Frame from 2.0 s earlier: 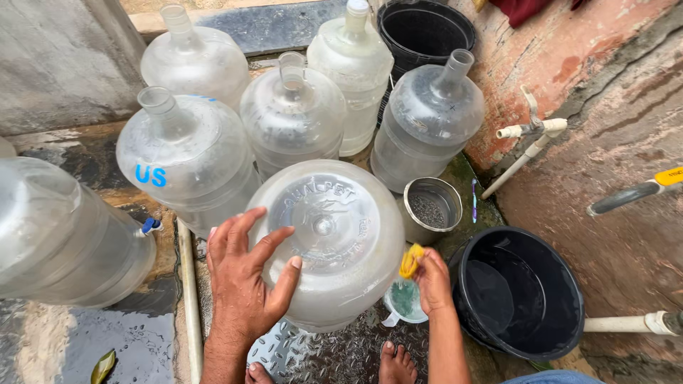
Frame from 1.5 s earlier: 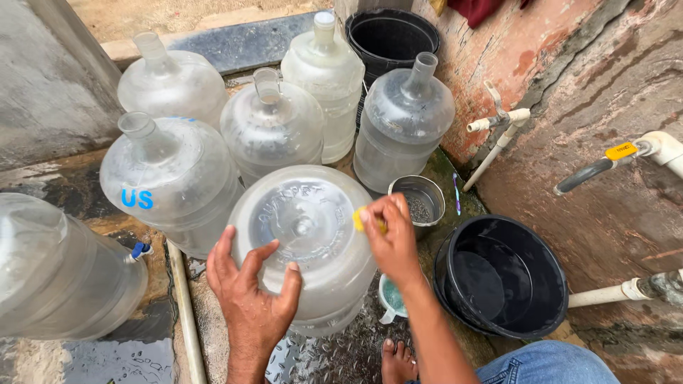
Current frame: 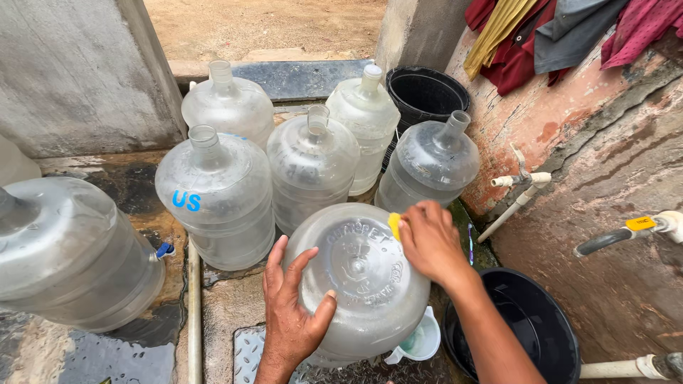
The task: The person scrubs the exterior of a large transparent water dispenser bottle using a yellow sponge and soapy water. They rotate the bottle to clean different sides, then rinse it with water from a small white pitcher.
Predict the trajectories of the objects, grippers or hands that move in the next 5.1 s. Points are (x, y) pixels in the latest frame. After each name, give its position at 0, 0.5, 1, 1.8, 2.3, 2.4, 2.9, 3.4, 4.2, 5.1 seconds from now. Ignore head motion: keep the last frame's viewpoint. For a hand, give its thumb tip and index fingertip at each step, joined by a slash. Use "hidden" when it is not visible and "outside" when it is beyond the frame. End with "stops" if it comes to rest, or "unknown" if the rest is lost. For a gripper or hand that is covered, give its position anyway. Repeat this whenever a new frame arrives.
large transparent water bottle: (356, 279) (363, 289) (368, 293) (366, 289) (366, 291) (369, 289) (365, 286) (363, 296) (379, 285) (346, 280)
yellow sponge: (395, 224) (417, 226) (387, 225) (317, 225) (382, 211) (361, 260) (398, 279) (378, 257) (345, 222) (421, 308)
left hand: (329, 296)/(310, 250) (350, 277)/(344, 228) (330, 274)/(312, 231) (340, 280)/(299, 239) (337, 282)/(296, 239) (339, 283)/(300, 239) (334, 277)/(300, 234) (333, 274)/(315, 230) (338, 275)/(309, 229) (306, 274)/(270, 247)
right hand: (400, 222)/(405, 213) (426, 228)/(420, 228) (410, 316)/(407, 317) (322, 265)/(319, 228) (376, 251)/(362, 223) (380, 265)/(365, 258) (392, 295)/(381, 284) (404, 333)/(404, 333) (330, 245)/(333, 196) (424, 301)/(415, 294)

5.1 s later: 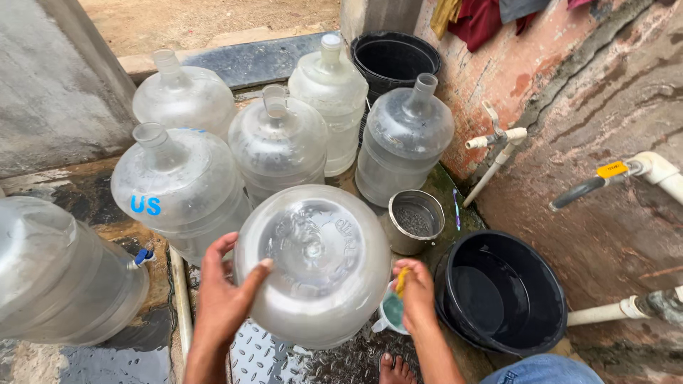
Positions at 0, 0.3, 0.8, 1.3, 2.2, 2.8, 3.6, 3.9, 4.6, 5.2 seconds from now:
large transparent water bottle: (313, 265) (258, 305) (255, 309) (287, 299) (277, 295) (269, 301) (269, 291) (268, 301) (272, 296) (273, 306)
yellow sponge: (401, 279) (355, 331) (384, 297) (409, 267) (425, 291) (380, 243) (459, 283) (481, 294) (403, 330) (388, 278)
small white pitcher: (394, 310) (394, 310) (394, 310) (394, 310) (390, 289) (369, 238) (459, 263) (485, 257) (400, 295) (397, 301)
left hand: (268, 264)/(230, 240) (177, 323)/(173, 274) (163, 314)/(175, 302) (249, 288)/(225, 273) (303, 276)/(284, 255) (315, 273)/(294, 249) (300, 276)/(281, 255) (300, 275)/(281, 256) (302, 273)/(283, 253) (224, 295)/(197, 289)
right hand: (404, 273)/(394, 267) (364, 295)/(354, 310) (350, 279)/(353, 273) (415, 246)/(411, 254) (411, 289)/(421, 269) (377, 238)/(370, 218) (464, 273)/(472, 262) (492, 278)/(506, 261) (408, 310)/(418, 300) (378, 271)/(383, 266)

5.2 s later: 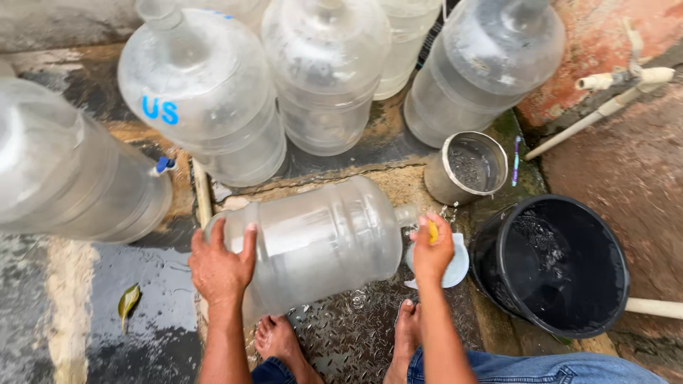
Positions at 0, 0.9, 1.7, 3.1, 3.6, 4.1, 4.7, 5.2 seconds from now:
large transparent water bottle: (304, 247) (304, 244) (322, 225) (316, 240) (320, 232) (321, 230) (324, 223) (314, 220)
yellow sponge: (432, 231) hidden (275, 217) (370, 182) hidden hidden (260, 214) (296, 214)
left hand: (251, 229)/(220, 217) (242, 248)/(212, 247) (290, 299)/(247, 286) (293, 310)/(253, 280) (268, 268)/(229, 255) (260, 261)/(222, 253) (266, 272)/(227, 265) (267, 281)/(224, 278)
right hand: (423, 223)/(428, 217) (325, 200)/(342, 171) (257, 273)/(256, 235) (368, 191)/(382, 165) (448, 253)/(449, 250) (259, 256)/(262, 223) (272, 224)/(268, 204) (225, 237)/(223, 221)

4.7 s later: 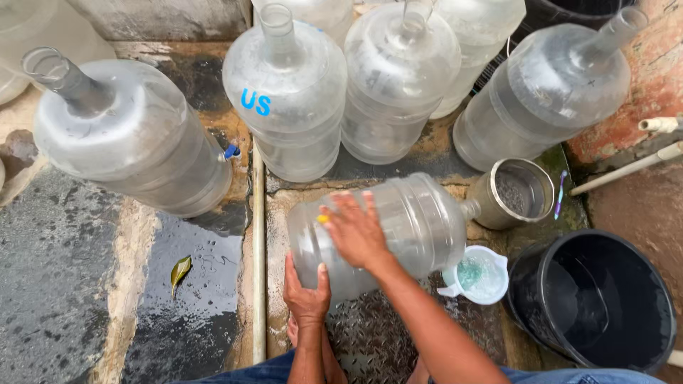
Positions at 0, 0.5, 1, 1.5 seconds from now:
large transparent water bottle: (379, 237) (370, 232) (347, 250) (341, 247)
yellow sponge: (322, 219) (355, 224) (387, 229) (420, 234)
left hand: (320, 274)/(284, 260) (319, 282)/(280, 272) (297, 304)/(262, 286) (283, 243)/(251, 233)
right hand: (333, 229)/(329, 211) (292, 234)/(290, 219) (464, 284)/(468, 282) (415, 254)/(422, 237)

